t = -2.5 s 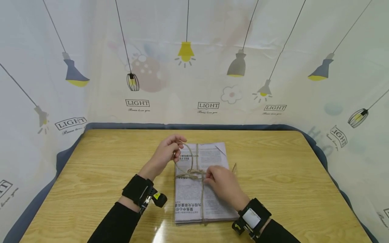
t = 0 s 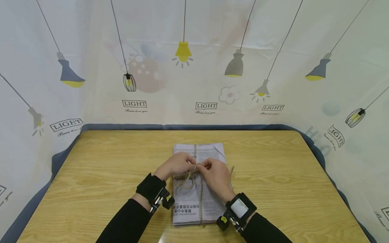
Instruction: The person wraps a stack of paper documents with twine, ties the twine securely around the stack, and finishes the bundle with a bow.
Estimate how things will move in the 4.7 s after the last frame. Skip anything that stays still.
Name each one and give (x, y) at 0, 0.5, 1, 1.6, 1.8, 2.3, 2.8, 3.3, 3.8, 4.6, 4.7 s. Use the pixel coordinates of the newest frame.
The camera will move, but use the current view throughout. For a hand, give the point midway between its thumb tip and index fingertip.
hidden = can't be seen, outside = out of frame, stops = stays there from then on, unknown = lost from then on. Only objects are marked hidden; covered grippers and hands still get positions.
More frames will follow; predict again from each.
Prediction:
left hand: (197, 164) (193, 164) (193, 162) (192, 161) (192, 162) (191, 161) (190, 161) (182, 162) (169, 162) stops
right hand: (199, 165) (187, 177) (183, 185) (198, 182) (203, 178) (211, 173) (217, 166) (230, 158) (228, 164) (223, 162) (222, 161)

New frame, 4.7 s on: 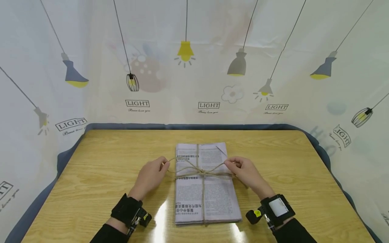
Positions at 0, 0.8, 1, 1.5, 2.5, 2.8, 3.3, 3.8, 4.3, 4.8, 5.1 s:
left hand: (171, 163) (163, 168) (162, 169) (159, 170) (171, 167) (172, 164) (177, 168) (178, 175) stops
right hand: (224, 161) (227, 163) (229, 165) (229, 168) (224, 168) (221, 167) (218, 166) (218, 164) (221, 165) (223, 168) (223, 168)

